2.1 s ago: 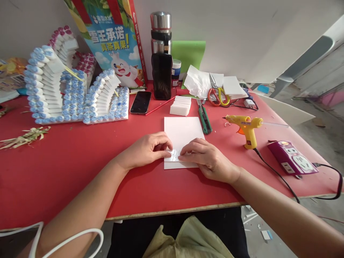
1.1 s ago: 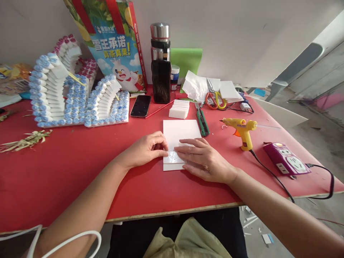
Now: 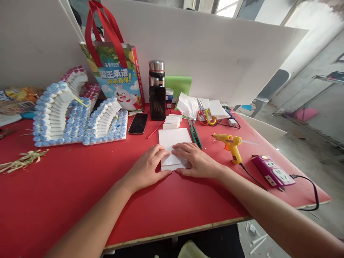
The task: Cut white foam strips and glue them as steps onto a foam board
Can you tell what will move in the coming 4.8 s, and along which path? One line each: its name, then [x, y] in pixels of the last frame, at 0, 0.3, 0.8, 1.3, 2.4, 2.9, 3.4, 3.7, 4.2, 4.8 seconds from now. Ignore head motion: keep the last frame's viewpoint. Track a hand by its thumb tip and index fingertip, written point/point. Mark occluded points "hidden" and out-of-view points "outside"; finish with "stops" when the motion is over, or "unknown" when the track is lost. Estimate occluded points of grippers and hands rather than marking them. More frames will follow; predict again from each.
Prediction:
yellow hot glue gun: [231, 143] [231, 143] [231, 143] [231, 143] [231, 143] [233, 141] [203, 118] [195, 124] [195, 127] [191, 130]
small white foam strip: hidden hidden hidden hidden [161, 121] [151, 128] [164, 127] [178, 134] [182, 136] [177, 139]
left hand: [172, 171]/[170, 157] [172, 168]/[170, 155] [162, 133]/[146, 142] [167, 127]/[165, 126] [158, 121]/[159, 118] [151, 132]/[151, 124] [161, 132]/[159, 127] [171, 141]/[177, 142] [182, 152]/[187, 146] [180, 153]/[182, 145]
right hand: [178, 171]/[172, 153] [170, 163]/[171, 153] [188, 134]/[194, 143] [190, 134]/[201, 146] [235, 153]/[245, 161] [223, 145]/[227, 150] [190, 119]/[193, 121] [190, 125]/[188, 127] [187, 127]/[185, 127] [184, 129]/[181, 133]

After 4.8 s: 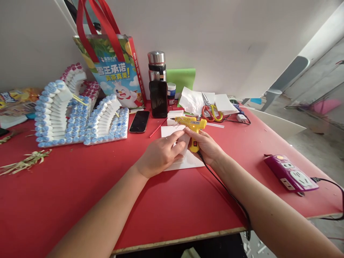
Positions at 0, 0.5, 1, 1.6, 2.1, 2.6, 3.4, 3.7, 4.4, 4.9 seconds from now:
yellow hot glue gun: [194, 128] [197, 124] [192, 129] [192, 131] [192, 133] [192, 133] [186, 137] stops
small white foam strip: [180, 138] [152, 123] [160, 128] [161, 130] [157, 126] [157, 126] stops
left hand: [183, 153]/[185, 145] [142, 117]/[156, 121] [153, 122]/[165, 126] [153, 125]/[166, 126] [148, 120]/[163, 124] [148, 120]/[163, 124] [155, 125]/[165, 124] [155, 124]/[164, 124] unknown
right hand: [187, 127]/[183, 131] [197, 120]/[190, 133] [190, 128]/[184, 143] [188, 130]/[185, 147] [188, 131]/[184, 148] [187, 131]/[185, 149] [180, 137]/[180, 152] [180, 136]/[180, 152] [181, 137]/[178, 147] [180, 138]/[178, 148]

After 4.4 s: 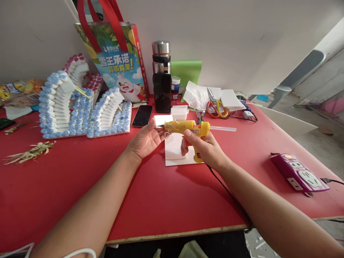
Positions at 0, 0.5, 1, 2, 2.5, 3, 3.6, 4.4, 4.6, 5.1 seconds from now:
yellow hot glue gun: [192, 130] [192, 131] [192, 130] [196, 128] [197, 126] [199, 125] [195, 130] [192, 132] [191, 133] [194, 131]
small white foam strip: [163, 120] [163, 120] [162, 119] [157, 118] [156, 117] [154, 116] [160, 120] stops
right hand: [185, 131]/[181, 141] [184, 132]/[181, 143] [184, 130]/[188, 149] [187, 126]/[192, 147] [188, 124]/[193, 146] [191, 122]/[194, 144] [187, 131]/[186, 146] [185, 134]/[177, 138] [184, 135]/[180, 143] [186, 131]/[186, 145]

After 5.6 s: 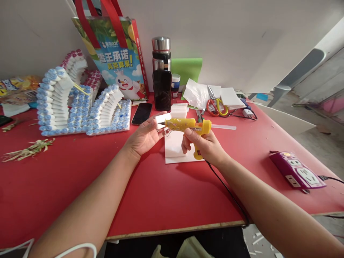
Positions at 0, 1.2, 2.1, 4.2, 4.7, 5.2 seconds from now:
yellow hot glue gun: [193, 129] [194, 128] [197, 125] [238, 131] stops
small white foam strip: [163, 120] [162, 119] [159, 117] [159, 119] [172, 123] [167, 125]
left hand: [156, 119]/[166, 112] [153, 117]/[165, 110] [149, 115]/[161, 109] [149, 112]/[164, 111] [175, 123]/[168, 112] [173, 125]/[162, 111]
right hand: [185, 130]/[183, 141] [186, 129]/[186, 139] [188, 123]/[197, 142] [232, 142]/[240, 143] [181, 137]/[177, 117] [176, 134]/[172, 119]

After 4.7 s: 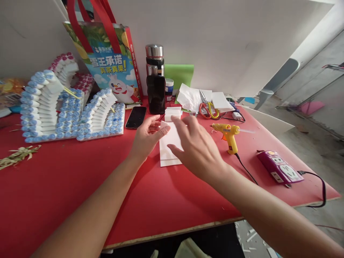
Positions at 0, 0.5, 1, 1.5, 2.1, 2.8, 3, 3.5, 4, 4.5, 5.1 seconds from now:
small white foam strip: [166, 127] [162, 128] [162, 129] [171, 140] [170, 148] stops
left hand: [169, 127]/[162, 117] [168, 129]/[157, 116] [172, 132]/[159, 114] [159, 129]/[158, 128] [162, 146]/[162, 145] [164, 148]/[162, 143] [164, 149]/[162, 144] stops
right hand: [175, 140]/[171, 122] [170, 137]/[166, 123] [173, 135]/[170, 131] [181, 146]/[183, 138] [179, 153]/[180, 146] stops

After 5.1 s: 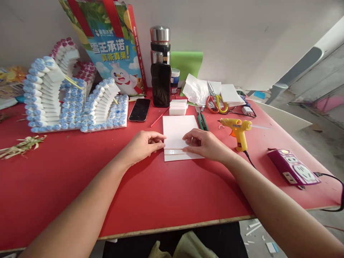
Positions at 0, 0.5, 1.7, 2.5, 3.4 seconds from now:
right hand: [184, 150]/[185, 142] [184, 145]/[184, 140] [183, 144]/[183, 140] [180, 146]/[182, 140] [182, 141]/[183, 137]

